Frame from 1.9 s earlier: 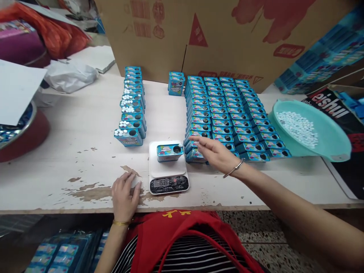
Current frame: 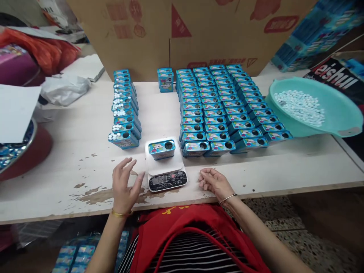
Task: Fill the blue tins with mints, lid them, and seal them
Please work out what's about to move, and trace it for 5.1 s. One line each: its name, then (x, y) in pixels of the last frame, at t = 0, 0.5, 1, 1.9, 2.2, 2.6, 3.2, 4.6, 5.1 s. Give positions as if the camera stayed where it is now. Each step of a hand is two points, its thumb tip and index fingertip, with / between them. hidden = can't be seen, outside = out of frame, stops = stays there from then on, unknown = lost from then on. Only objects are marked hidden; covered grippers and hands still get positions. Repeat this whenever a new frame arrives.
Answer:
blue mint tin: (162, 149) (156, 100) (165, 81) (166, 85) stops
blue mint tin: (123, 140) (123, 140) (123, 140) (165, 149) (161, 149) stops
left hand: (142, 173)/(138, 160) (155, 99)/(156, 92) (162, 84)/(161, 74) (168, 152)/(163, 152) (161, 149)/(157, 138) (135, 172)/(133, 165) (154, 167)/(151, 148) unknown
right hand: (201, 172)/(203, 174) (200, 166)/(196, 173) (199, 168)/(196, 174) (201, 173)/(199, 175) (203, 172)/(202, 175) (204, 176)/(201, 175) (178, 149)/(179, 154) (290, 88)/(304, 89) (299, 81)/(302, 82)

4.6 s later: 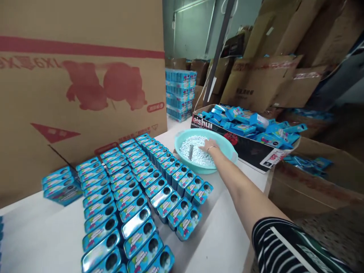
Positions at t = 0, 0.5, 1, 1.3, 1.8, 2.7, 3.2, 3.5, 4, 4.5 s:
handful of white mints: hidden (204, 144) (181, 193) outside outside outside outside hidden outside hidden

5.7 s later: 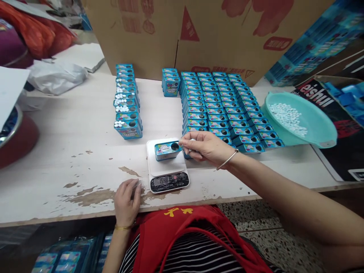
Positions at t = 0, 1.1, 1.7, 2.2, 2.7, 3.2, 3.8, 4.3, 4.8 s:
blue mint tin: (167, 150) (170, 85) (173, 91) stops
blue mint tin: (128, 129) (128, 129) (129, 126) (172, 150) (167, 150) stops
handful of white mints: (189, 147) hidden (214, 189) (211, 196) (210, 200) (199, 158) (201, 151) (203, 145) (199, 167)
left hand: (139, 186)/(140, 180) (171, 85)/(172, 78) (133, 131)/(132, 133) (177, 152)/(174, 151) (136, 174)/(132, 169) (146, 169)/(145, 161) (146, 167)/(147, 163) (137, 173)/(138, 169) (143, 170)/(143, 164)

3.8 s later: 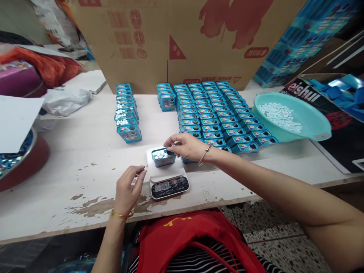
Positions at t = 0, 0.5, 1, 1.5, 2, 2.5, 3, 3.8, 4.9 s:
blue mint tin: (163, 157) (163, 157) (163, 157) (163, 157) (163, 157) (163, 157) (169, 154) (170, 150) (170, 150)
handful of white mints: (193, 153) (194, 147) (194, 169) hidden hidden hidden hidden hidden hidden
left hand: (145, 173)/(146, 169) (138, 179)/(139, 176) (143, 176)/(143, 171) (145, 177)/(147, 173) (146, 178)/(146, 173) (155, 170)/(154, 156) (174, 162)/(174, 146) (171, 162)/(169, 142) (132, 133)/(131, 132)
right hand: (169, 149)/(165, 150) (185, 138)/(182, 140) (188, 164)/(187, 163) (170, 138)/(165, 136) (185, 150)/(177, 136) (215, 180)/(211, 170) (209, 182)/(207, 171) (208, 181)/(206, 171) (202, 182)/(202, 170)

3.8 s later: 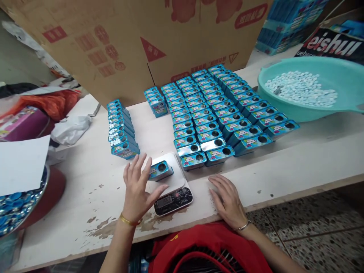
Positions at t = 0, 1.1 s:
left hand: (164, 182)/(156, 163) (126, 155)/(125, 153)

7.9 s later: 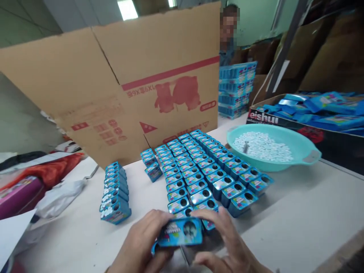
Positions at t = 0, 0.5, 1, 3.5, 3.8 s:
blue mint tin: (179, 232) (156, 176) (157, 172) stops
left hand: (168, 238)/(174, 215) (153, 180)/(152, 175) (141, 185)/(137, 187) unknown

